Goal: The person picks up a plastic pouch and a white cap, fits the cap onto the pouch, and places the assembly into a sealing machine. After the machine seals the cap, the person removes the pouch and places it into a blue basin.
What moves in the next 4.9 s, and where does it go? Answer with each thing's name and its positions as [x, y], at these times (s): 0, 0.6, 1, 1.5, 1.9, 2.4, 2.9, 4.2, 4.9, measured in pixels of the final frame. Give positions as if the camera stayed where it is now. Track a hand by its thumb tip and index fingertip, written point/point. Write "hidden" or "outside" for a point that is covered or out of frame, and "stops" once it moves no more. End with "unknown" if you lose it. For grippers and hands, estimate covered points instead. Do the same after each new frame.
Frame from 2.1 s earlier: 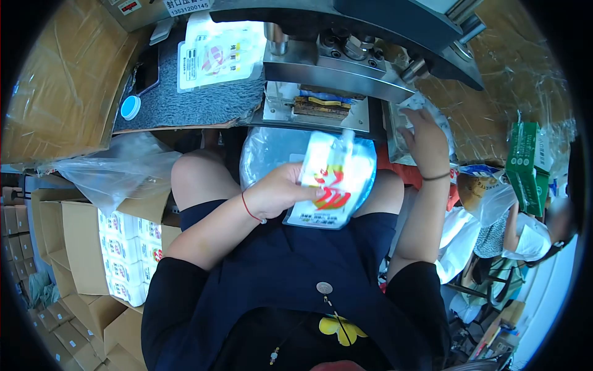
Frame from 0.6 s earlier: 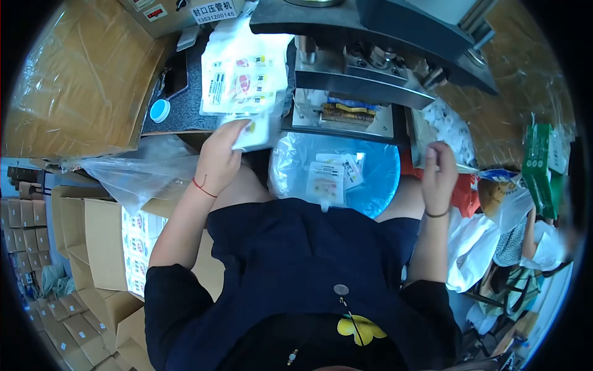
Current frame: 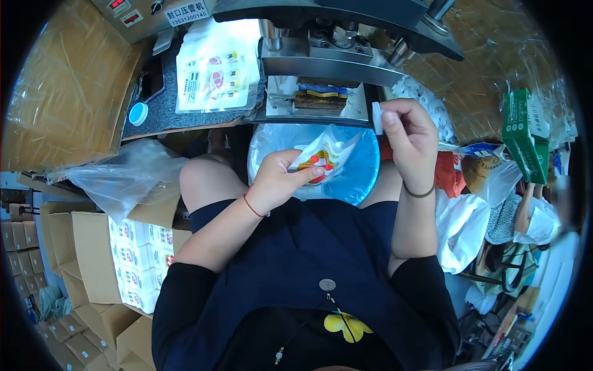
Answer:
printed plastic pouch: [322, 158] [329, 168] [322, 144] [322, 144] [322, 144] [322, 144] [322, 144] hidden hidden
printed plastic pouch: [215, 85] [215, 85] [215, 85] [238, 110] [279, 138] [343, 185] [350, 179] hidden hidden
printed plastic pouch: hidden hidden hidden [216, 71] [216, 71] [216, 71] [216, 71] [325, 158] [344, 175]
white spout cap: [377, 118] [338, 116] hidden hidden hidden hidden hidden hidden hidden
white spout cap: hidden hidden hidden hidden [408, 103] [378, 129] [369, 135] hidden hidden
white spout cap: hidden hidden hidden hidden hidden hidden hidden [336, 120] [354, 131]
left hand: [319, 170]/[319, 167] [326, 178]/[335, 168] [287, 113]/[282, 101] [218, 130]/[230, 115] [264, 148]/[262, 148] [333, 182]/[332, 186] [341, 191]/[348, 187] [313, 161]/[317, 164] [337, 185]/[346, 180]
right hand: [381, 114]/[380, 112] [409, 111]/[413, 103] [411, 117]/[411, 110] [407, 119]/[407, 107] [409, 109]/[410, 104] [381, 123]/[380, 123] [391, 109]/[388, 97] [344, 117]/[343, 113] [392, 121]/[391, 112]

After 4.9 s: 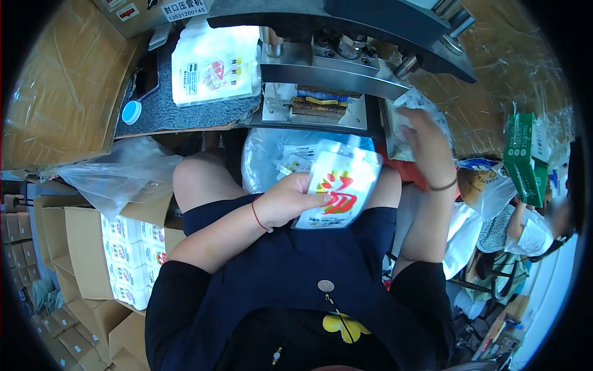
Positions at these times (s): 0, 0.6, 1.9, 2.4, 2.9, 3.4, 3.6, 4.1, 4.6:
printed plastic pouch: [339, 185] [317, 150] hidden hidden hidden hidden hidden hidden hidden
printed plastic pouch: [215, 76] [215, 74] [318, 149] [317, 151] hidden hidden hidden hidden hidden
printed plastic pouch: hidden hidden [212, 72] [232, 114] [331, 188] [319, 146] [318, 149] [318, 149] hidden
printed plastic pouch: hidden hidden hidden [212, 72] [212, 72] [212, 72] [212, 72] [258, 134] [338, 192]
white spout cap: hidden hidden hidden hidden hidden hidden hidden [358, 142] [354, 155]
left hand: [332, 198]/[341, 192] [231, 94]/[223, 66] [302, 137]/[300, 119] [227, 125]/[228, 112] [325, 173]/[329, 180] [311, 141]/[318, 136] [265, 98]/[254, 79] [242, 140]/[245, 136] [333, 193]/[339, 193]
right hand: [393, 135]/[392, 125] [413, 129]/[418, 121] [405, 122]/[407, 106] [418, 122]/[421, 114] [356, 140]/[355, 136] [399, 121]/[400, 111] [401, 119]/[403, 111] [364, 139]/[365, 134] [360, 145]/[360, 141]

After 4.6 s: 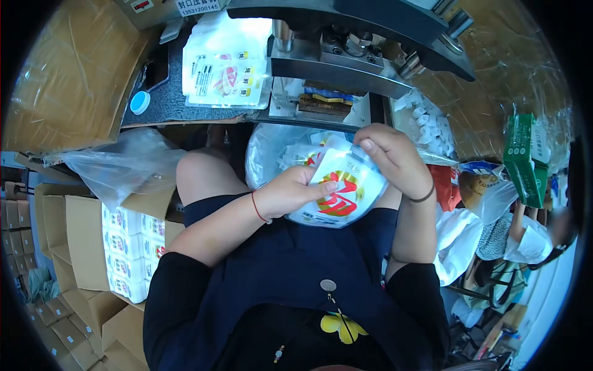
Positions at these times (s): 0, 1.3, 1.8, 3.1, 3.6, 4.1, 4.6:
printed plastic pouch: [225, 80] [324, 158] [331, 167] hidden hidden hidden hidden
printed plastic pouch: hidden [224, 66] [224, 66] [337, 183] [325, 147] stops
printed plastic pouch: hidden hidden hidden [222, 65] [222, 65] [227, 80] [234, 117]
white spout cap: hidden [360, 135] [345, 117] hidden hidden hidden hidden
left hand: [336, 187]/[342, 188] [312, 162]/[310, 162] [328, 171]/[335, 163] [326, 174]/[330, 179] [319, 148]/[327, 141] [238, 104]/[237, 75] [223, 132]/[238, 115]
right hand: [364, 140]/[364, 136] [355, 127]/[364, 125] [408, 117]/[407, 108] [358, 128]/[360, 130] [404, 122]/[403, 115] [412, 113]/[412, 101] [401, 118]/[406, 103]

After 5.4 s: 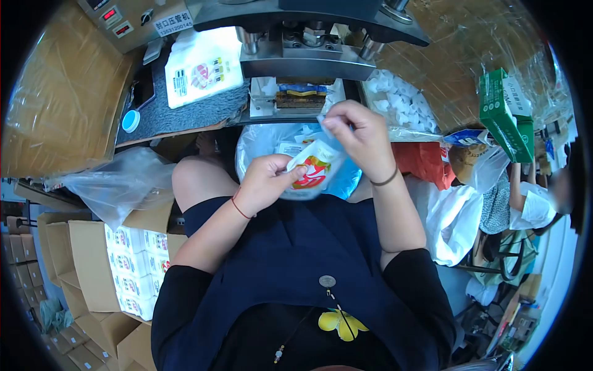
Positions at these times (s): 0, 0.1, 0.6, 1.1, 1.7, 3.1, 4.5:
printed plastic pouch: [313, 169] [316, 173] [302, 138] [301, 140] hidden hidden hidden
printed plastic pouch: [203, 77] [203, 77] [203, 77] [207, 89] [307, 146] [301, 136] hidden
printed plastic pouch: hidden hidden hidden hidden [203, 71] [203, 71] [296, 129]
left hand: [304, 171]/[302, 173] [308, 168]/[313, 171] [296, 136]/[303, 130] [235, 112]/[225, 82] [298, 145]/[298, 150] [270, 110]/[262, 100] [297, 128]/[301, 119]
right hand: [335, 120]/[335, 122] [331, 115]/[334, 117] [379, 112]/[379, 98] [388, 98]/[393, 91] [317, 110]/[319, 103] [383, 110]/[381, 97] [382, 112]/[381, 101]

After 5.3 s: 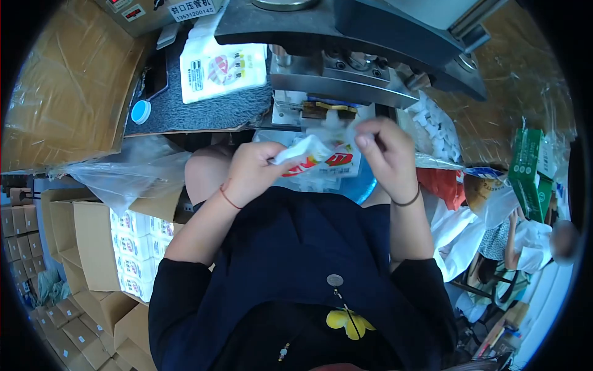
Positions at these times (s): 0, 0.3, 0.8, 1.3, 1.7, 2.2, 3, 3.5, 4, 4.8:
printed plastic pouch: [301, 155] [342, 188] [327, 155] [325, 155] hidden hidden hidden hidden hidden hidden
printed plastic pouch: [221, 71] [221, 71] [221, 71] [241, 114] [330, 176] [328, 156] [329, 152] hidden hidden hidden
printed plastic pouch: hidden hidden hidden [224, 72] [224, 72] [224, 72] [275, 146] [332, 180] [349, 191] [325, 155]
printed plastic pouch: hidden hidden hidden hidden hidden hidden [225, 75] [225, 75] [225, 75] [229, 92]
white spout cap: [352, 133] [360, 154] hidden hidden hidden hidden hidden hidden hidden hidden
white spout cap: hidden hidden hidden hidden [345, 127] [339, 119] [330, 107] hidden hidden hidden
white spout cap: hidden hidden hidden hidden hidden hidden [425, 126] [355, 146] [374, 171] hidden
left hand: [295, 162]/[290, 161] [336, 187]/[341, 187] [315, 142]/[317, 126] [229, 128]/[231, 120] [320, 175]/[319, 177] [326, 156]/[332, 147] [269, 150]/[267, 151] [328, 181]/[323, 184] [342, 196]/[348, 196] [257, 123]/[253, 93]
right hand: [356, 140]/[358, 132] [360, 147]/[357, 141] [411, 127]/[413, 113] [413, 134]/[414, 129] [350, 135]/[353, 128] [422, 130]/[427, 122] [422, 127]/[430, 122] [361, 136]/[361, 138] [372, 152]/[372, 146] [428, 134]/[434, 128]

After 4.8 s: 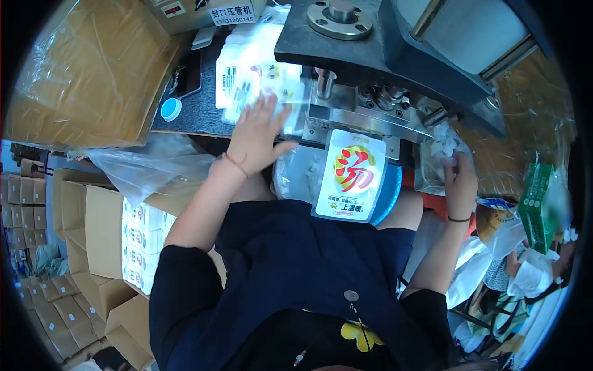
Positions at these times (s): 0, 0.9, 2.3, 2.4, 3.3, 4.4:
printed plastic pouch: [266, 104] [362, 195] hidden hidden hidden hidden
printed plastic pouch: hidden [260, 82] [367, 205] [368, 206] [350, 175] hidden
printed plastic pouch: hidden hidden [263, 84] [263, 84] [263, 84] [367, 198]
white spout cap: hidden hidden [396, 175] [398, 187] hidden hidden
left hand: [288, 137]/[287, 107] [353, 200]/[362, 193] [361, 204]/[362, 209] [363, 204]/[365, 208] [279, 99]/[269, 74] [356, 194]/[358, 198]
right hand: [447, 163]/[454, 158] [431, 154]/[430, 142] [404, 170]/[401, 170] [403, 176]/[402, 175] [443, 165]/[452, 151] [400, 164]/[397, 161]

